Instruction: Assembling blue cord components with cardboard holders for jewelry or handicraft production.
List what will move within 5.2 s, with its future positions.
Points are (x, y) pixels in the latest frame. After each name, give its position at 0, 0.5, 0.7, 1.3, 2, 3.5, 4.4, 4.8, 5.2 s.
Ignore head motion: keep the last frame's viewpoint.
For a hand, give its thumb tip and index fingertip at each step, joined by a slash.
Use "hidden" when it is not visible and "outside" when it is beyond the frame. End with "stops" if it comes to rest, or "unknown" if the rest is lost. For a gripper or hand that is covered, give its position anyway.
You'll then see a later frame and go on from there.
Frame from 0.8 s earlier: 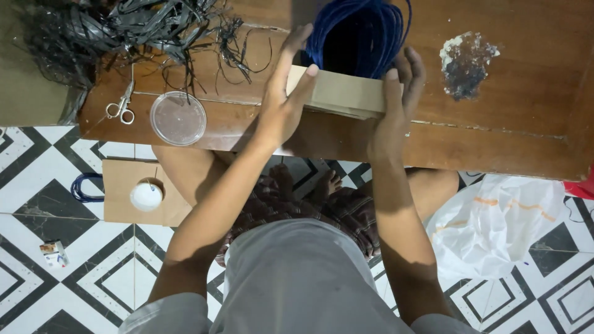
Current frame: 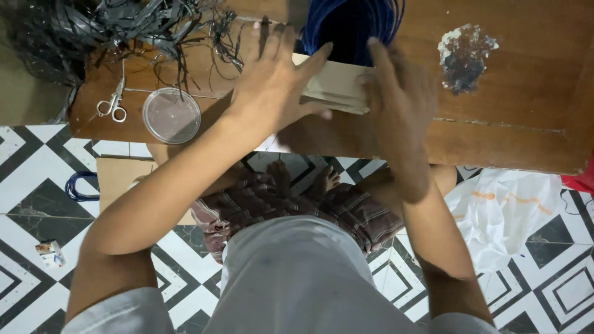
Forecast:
stack of brown paper bags with blue cord handles: (342, 67) (335, 71) (335, 78) (334, 88) (338, 89) (381, 36) (318, 12) stops
tangled bundle of black plastic strips: (113, 26) (113, 26) (113, 26) (113, 26) (113, 26) (113, 26) (83, 21) (73, 19) (58, 25)
left hand: (326, 113)/(327, 42) (285, 80)/(325, 64) (280, 87)/(321, 75) (297, 90)/(324, 78) (310, 130)/(322, 54) (349, 29)/outside unknown
right hand: (367, 78)/(374, 42) (358, 108)/(359, 74) (349, 116)/(355, 86) (348, 129)/(349, 82) (325, 144)/(380, 71) (439, 59)/(415, 47) (221, 67)/(220, 34) (210, 43)/(192, 19) (211, 22)/(208, 7)

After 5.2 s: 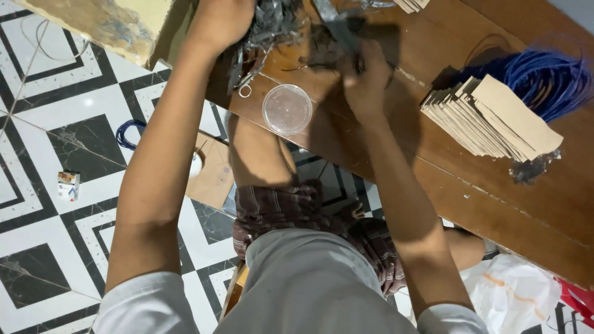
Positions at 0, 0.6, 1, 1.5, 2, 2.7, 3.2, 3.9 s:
tangled bundle of black plastic strips: (269, 23) (291, 37) (286, 42) (305, 55) (277, 38) (259, 31) (286, 47) (303, 41)
left hand: (262, 1)/outside (284, 10)/(285, 8) (280, 7)/(278, 4) (300, 30)/(302, 23) (252, 13)/(263, 9) (238, 5)/outside (272, 4)/(266, 11) (255, 19)/(259, 24)
right hand: (346, 58)/(349, 46) (315, 67)/(338, 20) (339, 73)/(349, 51) (323, 55)/(337, 44) (379, 73)/(374, 75) (347, 78)/(353, 66) (328, 83)/(330, 70) (369, 66)/(363, 58)

